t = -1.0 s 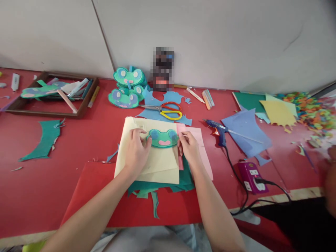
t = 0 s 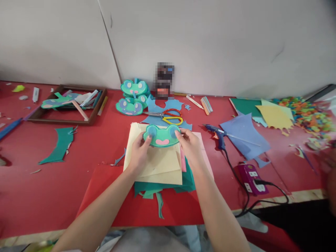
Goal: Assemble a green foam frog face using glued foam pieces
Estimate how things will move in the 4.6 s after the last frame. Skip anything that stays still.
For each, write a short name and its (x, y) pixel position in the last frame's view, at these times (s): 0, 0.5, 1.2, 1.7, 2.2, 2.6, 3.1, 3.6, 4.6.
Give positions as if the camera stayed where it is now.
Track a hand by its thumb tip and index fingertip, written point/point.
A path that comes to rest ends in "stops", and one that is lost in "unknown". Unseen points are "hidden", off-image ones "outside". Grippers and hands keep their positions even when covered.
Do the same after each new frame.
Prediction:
left hand: (150, 136)/(153, 134) (147, 134)/(152, 133) (158, 139)/(159, 144) (156, 137)/(157, 137) (157, 138)/(158, 137) (158, 139)/(159, 140) (159, 140)/(160, 144) (158, 139)/(158, 138) (160, 142)/(159, 150)

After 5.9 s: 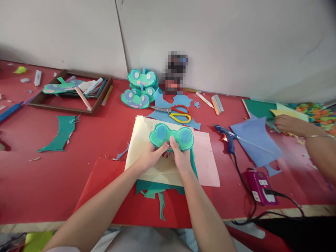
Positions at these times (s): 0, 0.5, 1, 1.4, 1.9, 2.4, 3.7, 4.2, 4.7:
left hand: (169, 142)/(168, 148) (168, 140)/(166, 147) (168, 140)/(167, 152) (169, 141)/(167, 155) (168, 141)/(166, 155) (169, 141)/(166, 155) (168, 141)/(165, 150) stops
right hand: (171, 139)/(168, 135) (172, 138)/(167, 141) (171, 139)/(169, 135) (171, 139)/(169, 135) (169, 140)/(167, 136) (174, 137)/(168, 140) (171, 138)/(168, 148) (170, 138)/(170, 150) (170, 138)/(168, 142)

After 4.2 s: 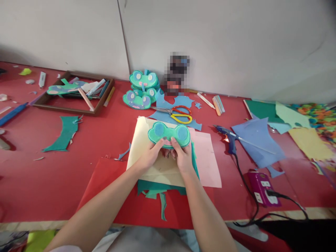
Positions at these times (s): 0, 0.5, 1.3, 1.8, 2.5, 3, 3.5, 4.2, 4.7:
left hand: (167, 139)/(167, 152) (168, 139)/(167, 151) (167, 138)/(166, 145) (164, 137)/(162, 145) (167, 139)/(165, 151) (169, 141)/(167, 151) (169, 142)/(166, 150) (165, 140)/(164, 154) (164, 140)/(163, 154)
right hand: (172, 138)/(172, 150) (172, 139)/(170, 142) (172, 138)/(171, 146) (177, 136)/(174, 148) (174, 137)/(171, 141) (172, 140)/(168, 139) unknown

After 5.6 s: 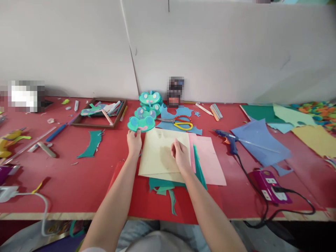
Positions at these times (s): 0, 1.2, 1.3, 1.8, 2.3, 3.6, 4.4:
green foam frog face: (141, 124) (146, 115) stops
red and yellow scissors: (175, 122) (175, 122) (175, 122) (175, 122) (178, 122) (169, 137) (200, 138)
jagged light blue foam sheet: (172, 118) (172, 118) (172, 118) (172, 118) (172, 118) (172, 118) (180, 119)
left hand: (139, 129)/(141, 129) (171, 122)/(173, 120) (167, 123)/(169, 122) (172, 121)/(174, 116) (171, 122)/(173, 122) (162, 125)/(165, 132) (175, 121)/(174, 115)
right hand: (176, 140)/(172, 151) (167, 144)/(168, 153) (168, 143)/(168, 153) (169, 142)/(168, 152) (168, 141)/(168, 151) (171, 145)/(172, 134) (187, 136)/(188, 146)

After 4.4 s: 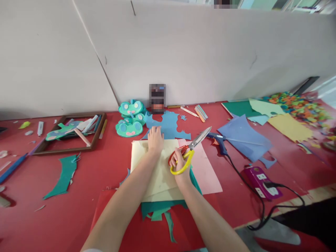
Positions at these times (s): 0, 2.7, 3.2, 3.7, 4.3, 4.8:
red and yellow scissors: (190, 148) hidden (191, 149) (191, 150) (190, 148) (177, 148)
jagged light blue foam sheet: (166, 127) (169, 136) (172, 137) (169, 136) (172, 136) (156, 117)
left hand: (162, 131)/(160, 124) (177, 151)/(166, 162) (169, 144)/(169, 151) (172, 163)/(169, 163) (172, 132)/(173, 136) (147, 113)/(148, 114)

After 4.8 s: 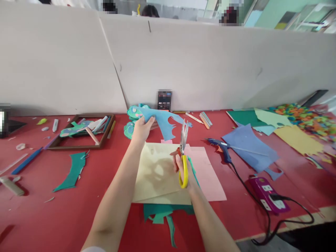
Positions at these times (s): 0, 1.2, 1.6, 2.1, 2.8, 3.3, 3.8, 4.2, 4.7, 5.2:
red and yellow scissors: (182, 151) (174, 160) (175, 159) (174, 158) (174, 159) (176, 157) (178, 156) (178, 155) (178, 156) hidden
left hand: (155, 117)/(156, 118) (151, 114)/(153, 115) (152, 114)/(153, 115) (151, 114)/(153, 115) (151, 114)/(153, 115) (158, 117)/(160, 118) (162, 118)/(165, 119) (163, 118)/(164, 121) (163, 118)/(165, 120) (162, 118)/(165, 118)
right hand: (176, 154)/(172, 156) (172, 166)/(172, 173) (173, 163)/(173, 172) (172, 163)/(177, 172) (169, 165)/(177, 172) (173, 164)/(176, 171) (175, 163)/(177, 170) stops

